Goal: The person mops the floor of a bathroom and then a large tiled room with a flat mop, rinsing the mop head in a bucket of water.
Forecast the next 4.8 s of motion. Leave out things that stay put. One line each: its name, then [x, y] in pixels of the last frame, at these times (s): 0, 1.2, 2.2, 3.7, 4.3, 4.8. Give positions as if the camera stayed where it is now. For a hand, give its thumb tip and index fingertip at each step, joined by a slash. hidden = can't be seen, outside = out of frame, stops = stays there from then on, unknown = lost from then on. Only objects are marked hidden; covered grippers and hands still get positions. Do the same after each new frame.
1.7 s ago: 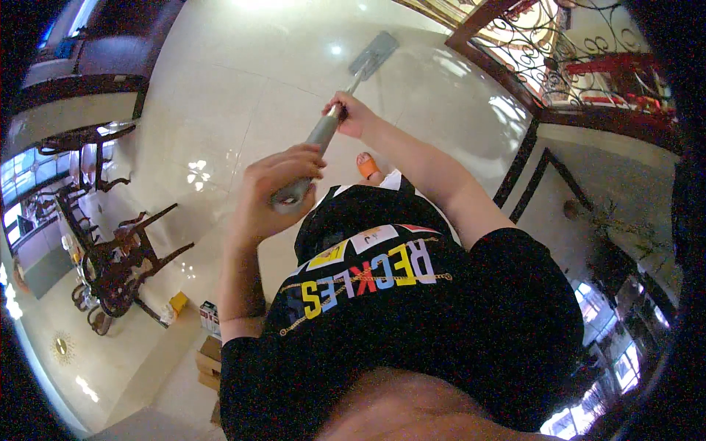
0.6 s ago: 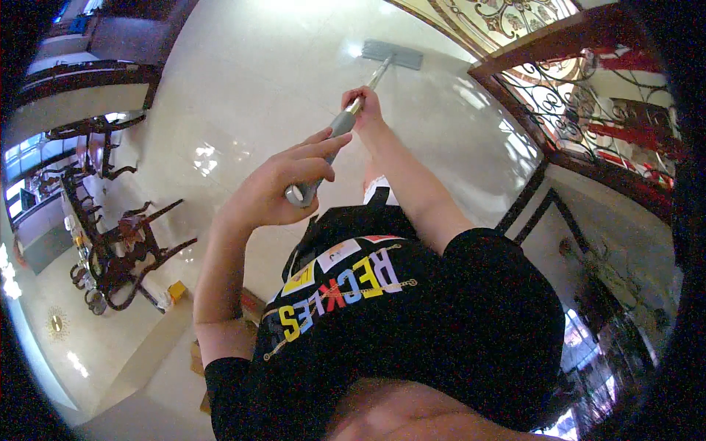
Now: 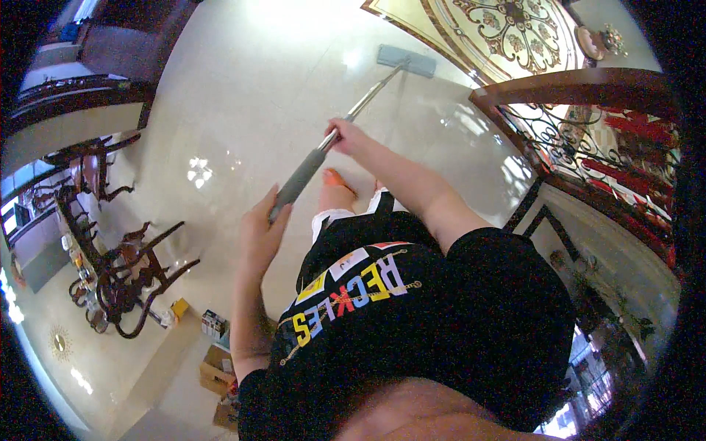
flat mop with grey handle: [355, 111] [277, 97] [181, 85] [185, 12] outside outside
left hand: [291, 214]/[274, 189] [193, 150]/[196, 135] [115, 123]/[118, 110] [117, 32]/[124, 20] outside outside
right hand: [326, 121]/[328, 127] [278, 95]/[280, 98] [168, 115]/[171, 117] [185, 31]/[187, 33] outside outside/[355, 0]

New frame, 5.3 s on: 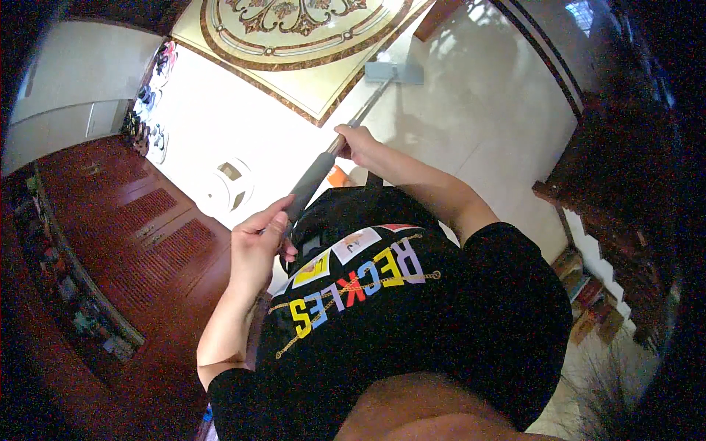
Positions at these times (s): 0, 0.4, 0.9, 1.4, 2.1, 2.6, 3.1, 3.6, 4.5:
flat mop with grey handle: [349, 128] [351, 123] [273, 65] outside outside outside outside hidden hidden
left hand: [285, 212]/[293, 201] [259, 169]/[276, 167] [161, 121]/[180, 115] [184, 18]/[199, 20] outside outside unknown
right hand: [337, 125]/[338, 134] [340, 125]/[344, 123] [267, 75]/[272, 78] [281, 11]/[281, 13] outside outside outside outside unknown

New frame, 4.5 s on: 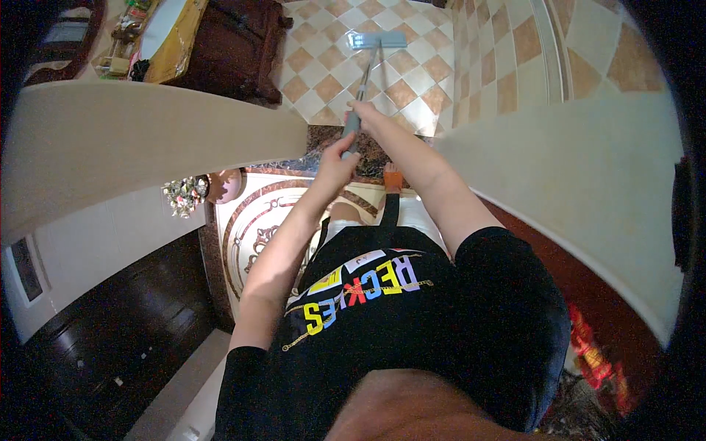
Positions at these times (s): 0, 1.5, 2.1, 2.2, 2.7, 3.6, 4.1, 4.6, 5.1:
flat mop with grey handle: [362, 93] outside outside [271, 0] outside outside outside outside outside
left hand: [358, 157]/[352, 136] outside outside outside outside outside outside outside outside
right hand: [346, 100]/[347, 106] outside [270, 28]/[271, 29] [265, 42]/[266, 44] [275, 18]/[273, 27] outside outside outside outside

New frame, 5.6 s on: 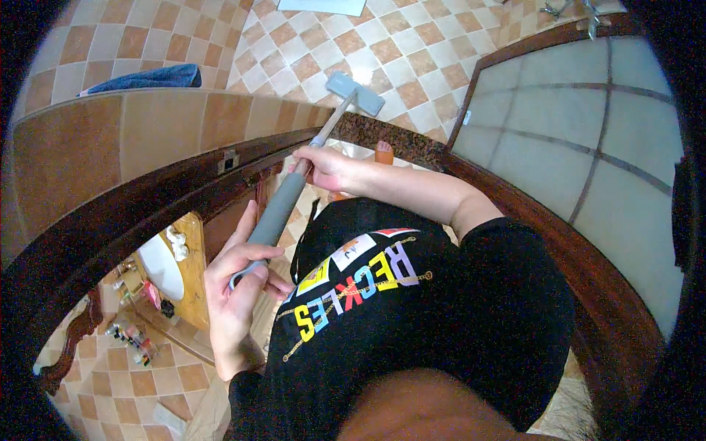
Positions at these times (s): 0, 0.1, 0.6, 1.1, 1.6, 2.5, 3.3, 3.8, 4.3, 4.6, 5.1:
flat mop with grey handle: [314, 147] [308, 159] [329, 91] [365, 161] [386, 191] [357, 9] [298, 32] [303, 1] outside outside outside
left hand: [262, 269]/[281, 252] [264, 272]/[282, 258] [336, 168]/[343, 168] [322, 261]/[333, 257] [316, 258]/[325, 254] [357, 51]/[357, 41] [258, 70]/[270, 58] [290, 30]/[303, 18] outside outside outside
right hand: [296, 150]/[296, 153] [291, 161]/[292, 162] [324, 97]/[324, 102] [354, 140]/[352, 140] [365, 164]/[364, 166] [336, 27]/[336, 31] [287, 56]/[283, 63] [299, 25]/[299, 28] outside outside outside

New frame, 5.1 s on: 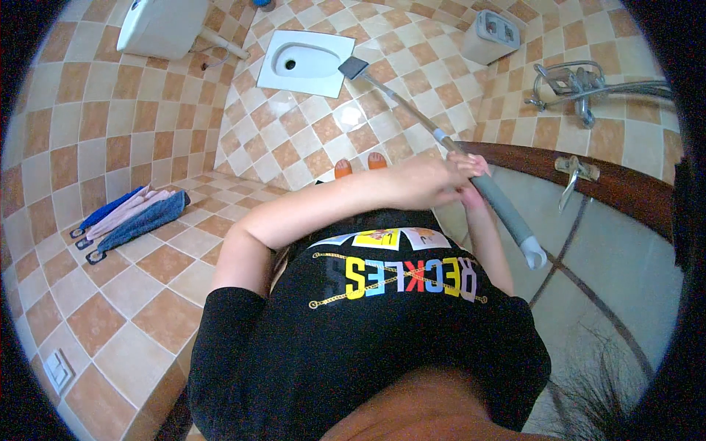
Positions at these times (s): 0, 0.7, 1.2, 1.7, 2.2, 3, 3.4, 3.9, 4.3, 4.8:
flat mop with grey handle: [447, 142] [464, 197] [484, 194] [480, 190] [489, 176] [478, 182] [466, 182] [464, 203] [447, 211] [445, 217]
left hand: [455, 197]/[467, 184] [382, 161]/[387, 159] [449, 122]/[450, 120] [514, 112]/[517, 101] [522, 109]/[522, 96] [489, 125]/[493, 118] [358, 131]/[358, 129] [328, 196]/[331, 192] [310, 222]/[312, 218] [314, 223]/[316, 220]
right hand: [474, 157]/[468, 156] [459, 245]/[451, 248] [471, 240]/[468, 248] [466, 251]/[463, 254] [475, 242]/[468, 245] [465, 246]/[459, 250] [444, 248]/[442, 248] [445, 233]/[443, 236] [416, 265]/[418, 264] [420, 259]/[423, 259]

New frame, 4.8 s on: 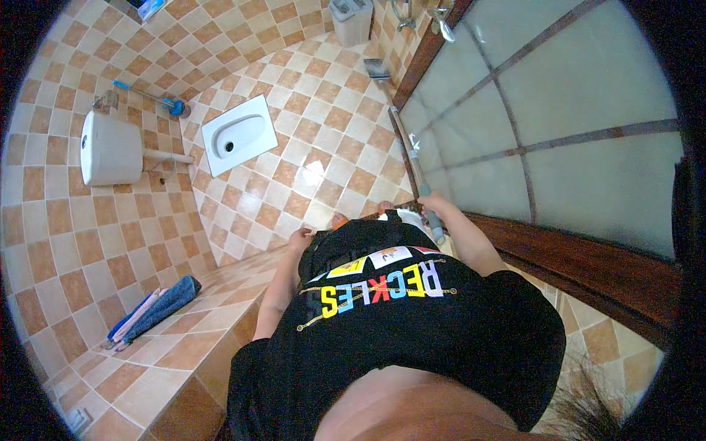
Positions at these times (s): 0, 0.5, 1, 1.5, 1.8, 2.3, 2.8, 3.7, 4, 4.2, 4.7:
flat mop with grey handle: [409, 151] [419, 141] [418, 140] [420, 138] [418, 137] [425, 154] [429, 161] [433, 141] [439, 135] [437, 132] [439, 128]
left hand: [310, 236]/[310, 234] [324, 253]/[323, 252] [332, 252]/[329, 246] [333, 254]/[331, 249] [327, 256]/[325, 251] unknown
right hand: [418, 201]/[422, 200] [427, 190]/[431, 192] [425, 188]/[427, 188] [422, 183]/[423, 182] [425, 183]/[428, 179] [440, 206]/[444, 198] [448, 222]/[453, 219] [446, 178]/[445, 181] [453, 166]/[449, 172] [452, 161]/[447, 167] [457, 156]/[450, 160]

